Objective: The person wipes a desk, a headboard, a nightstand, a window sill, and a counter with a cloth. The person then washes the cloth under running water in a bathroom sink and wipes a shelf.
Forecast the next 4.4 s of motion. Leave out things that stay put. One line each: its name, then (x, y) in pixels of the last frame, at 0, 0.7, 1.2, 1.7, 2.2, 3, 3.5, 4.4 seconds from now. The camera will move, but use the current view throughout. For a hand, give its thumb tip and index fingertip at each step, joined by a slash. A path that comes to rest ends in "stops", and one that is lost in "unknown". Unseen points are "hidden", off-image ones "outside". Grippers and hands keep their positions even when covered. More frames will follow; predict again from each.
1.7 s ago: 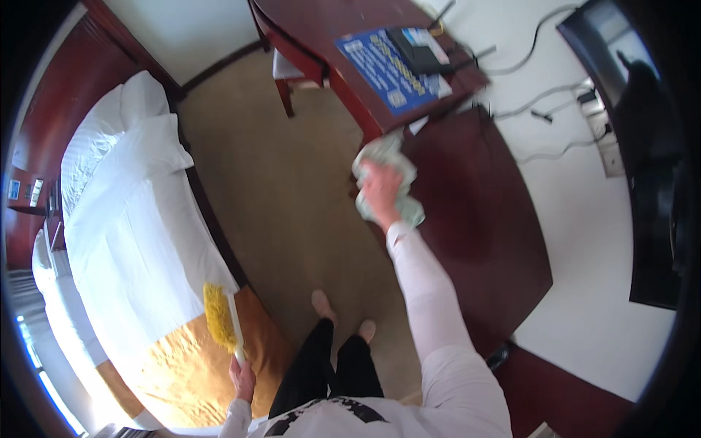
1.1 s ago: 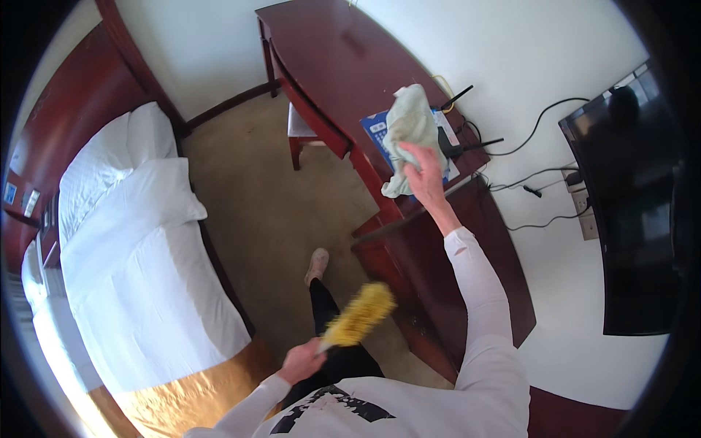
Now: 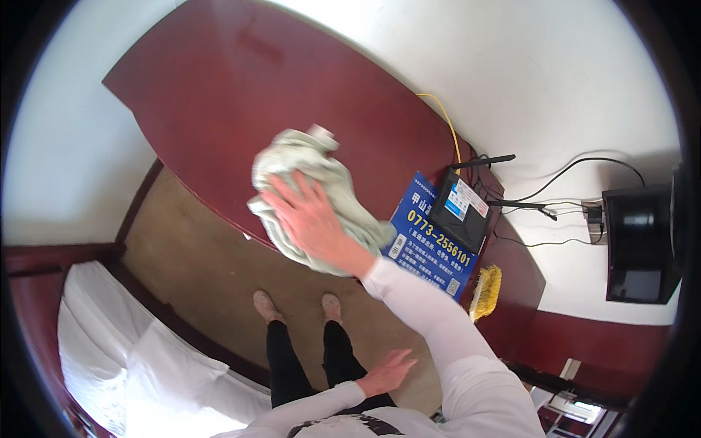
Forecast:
light green cloth: (312, 203) (378, 251) (389, 257) (450, 149) (397, 268) (219, 14) (173, 52) (186, 99)
black wifi router: (461, 210) (461, 210) (468, 211) (494, 185) (469, 190) (460, 187) stops
left hand: (407, 371)/(415, 360) (409, 202)/(406, 205) (447, 215)/(434, 219) (465, 167)/(459, 165) (450, 191)/(441, 189) (72, 245)/(73, 244) (90, 202)/(94, 200) (81, 246)/(85, 244)
right hand: (281, 215)/(268, 193) (361, 273)/(364, 253) (369, 281)/(371, 258) (449, 200)/(455, 187) (377, 264)/(381, 241) (204, 0)/outside (172, 49)/(171, 36) (169, 101)/(182, 78)

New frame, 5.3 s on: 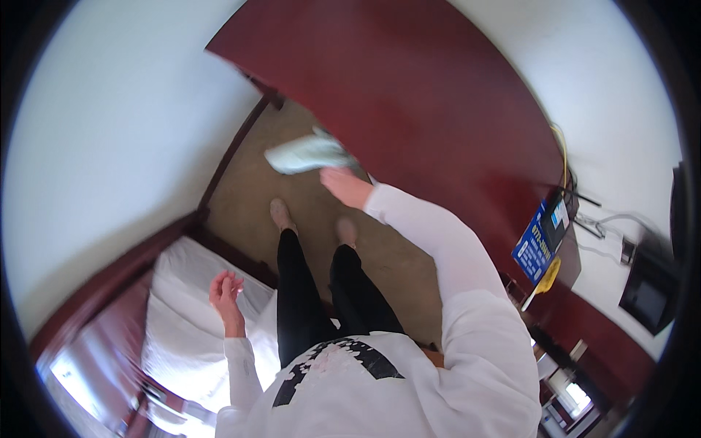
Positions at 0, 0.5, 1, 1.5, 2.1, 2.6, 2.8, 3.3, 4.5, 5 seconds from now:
light green cloth: (309, 154) (489, 303) (333, 51) outside (269, 27) (487, 182) (416, 90) (135, 370) (75, 398) (92, 383)
left hand: (225, 277)/(227, 272) (282, 289)/(284, 284) (219, 282)/(219, 275) (191, 230)/(194, 224) (195, 189)/(199, 184) (201, 209)/(204, 203) (201, 242)/(204, 236) (143, 385)/(129, 369) (61, 382)/(62, 380) (83, 371)/(80, 376)
right hand: (322, 185)/(314, 175) (472, 286)/(470, 284) (344, 128)/(334, 97) (306, 20)/(300, 4) (296, 43)/(283, 31) (465, 168)/(483, 159) (392, 111)/(392, 86) (115, 383)/(106, 383) unknown

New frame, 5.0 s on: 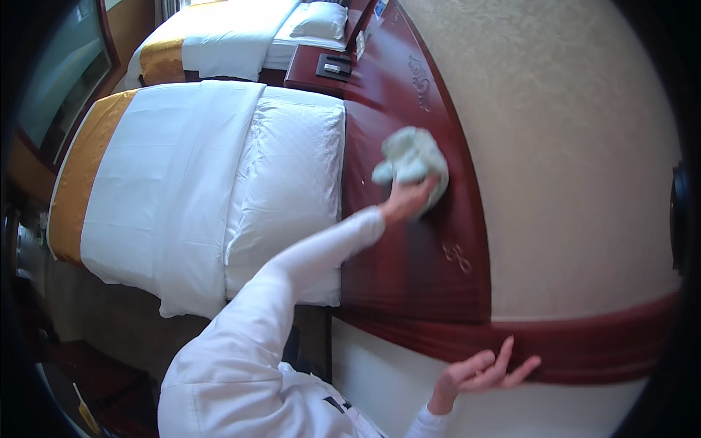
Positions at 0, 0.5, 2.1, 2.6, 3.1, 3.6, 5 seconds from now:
light green cloth: (412, 164) (377, 186) (348, 195) (453, 204) (362, 291) (377, 333) (50, 361)
left hand: (427, 184)/(435, 170) (396, 213)/(394, 204) (353, 190)/(354, 196) (459, 251)/(457, 229) (369, 274)/(366, 280) (389, 333)/(391, 332) (49, 353)/(44, 353)
right hand: (493, 358)/(510, 341) (493, 340)/(517, 343) (506, 378)/(537, 379) (505, 363)/(531, 357) (493, 356)/(515, 337) (498, 339)/(520, 319) (39, 266)/(39, 264)

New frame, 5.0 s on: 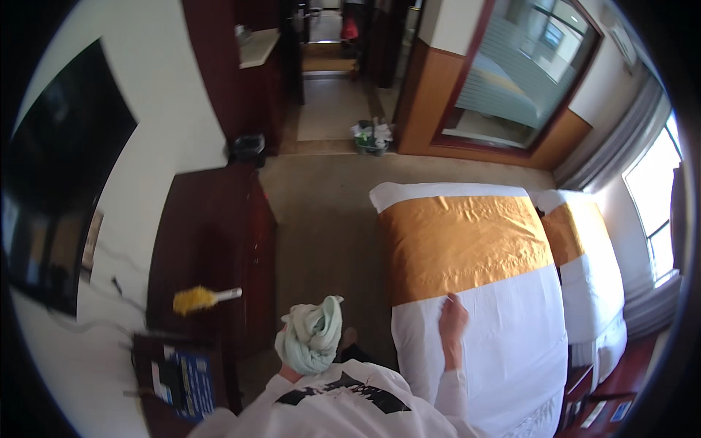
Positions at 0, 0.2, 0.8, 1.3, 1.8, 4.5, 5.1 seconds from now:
light green cloth: (310, 336) (285, 269) (321, 128) (401, 107) (455, 93) (616, 320) hidden
left hand: (319, 327)/(315, 316) (282, 266)/(285, 255) (315, 114)/(325, 121) (396, 89)/(405, 99) (454, 83)/(462, 92) (623, 305)/(621, 309) (624, 357)/(622, 359)
right hand: (446, 301)/(445, 296) (337, 230)/(334, 223) (407, 278)/(404, 281) (416, 177)/(415, 181) (448, 196)/(446, 197) (617, 326)/(619, 328) unknown

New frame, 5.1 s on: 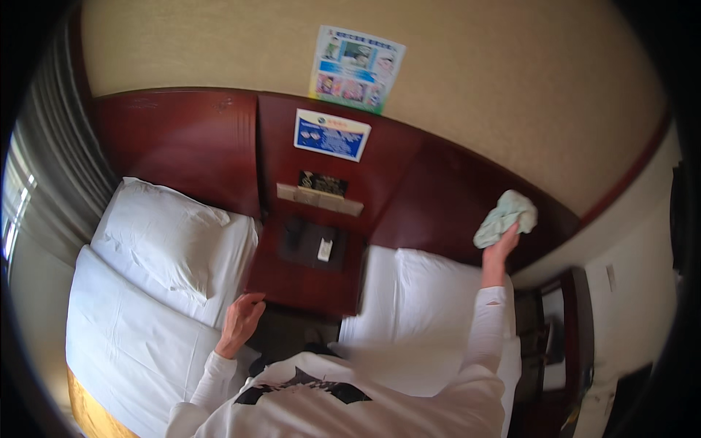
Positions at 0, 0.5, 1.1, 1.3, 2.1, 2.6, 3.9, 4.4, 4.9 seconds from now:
light green cloth: (507, 218) (389, 122) (187, 91) (169, 96) (101, 115) (192, 127) (203, 115) (190, 182) (229, 108)
left hand: (262, 304)/(261, 295) (227, 301)/(230, 302) (173, 122)/(161, 108) (183, 95)/(176, 84) (103, 109)/(102, 102) (196, 126)/(196, 116) (208, 115)/(204, 109) (185, 174)/(182, 183) (255, 98)/(242, 98)
right hand: (520, 220)/(515, 211) (380, 126)/(389, 119) (178, 102)/(181, 89) (187, 99)/(186, 89) (219, 102)/(226, 82) (212, 104)/(220, 83) (227, 97)/(236, 79) (226, 103)/(236, 81) (301, 135)/(302, 133)

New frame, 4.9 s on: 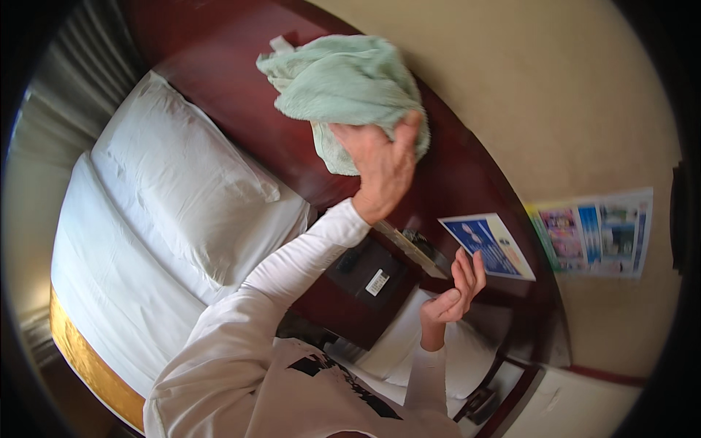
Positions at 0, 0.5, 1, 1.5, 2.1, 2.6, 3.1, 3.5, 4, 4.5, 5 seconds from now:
light green cloth: (348, 96) (401, 191) (499, 292) (365, 213) (411, 284) (354, 324) (304, 262) (401, 273) (352, 234) (291, 281) (357, 317)
dark tray holding two remotes: (365, 270) (365, 270) (365, 270) (365, 270) (365, 270) (365, 270) (355, 301) (359, 315) (356, 315) (367, 287) (371, 277)
left hand: (418, 118)/(386, 88) (419, 217)/(426, 193) (489, 307)/(504, 301) (373, 227)/(380, 211) (411, 303)/(415, 286) (347, 341)/(353, 330) (299, 276)/(301, 257) (397, 283)/(404, 277) (339, 229)/(348, 227) (276, 298)/(286, 285) (354, 341)/(362, 335)
right hand: (458, 287)/(457, 259) (473, 340)/(471, 325) (463, 377)/(459, 365) (433, 373)/(427, 364) (408, 401)/(402, 395) (381, 315)/(383, 311) (330, 322)/(344, 307) (327, 337)/(338, 324) (329, 339)/(341, 326) (348, 308)/(356, 293) (377, 324)/(382, 316)

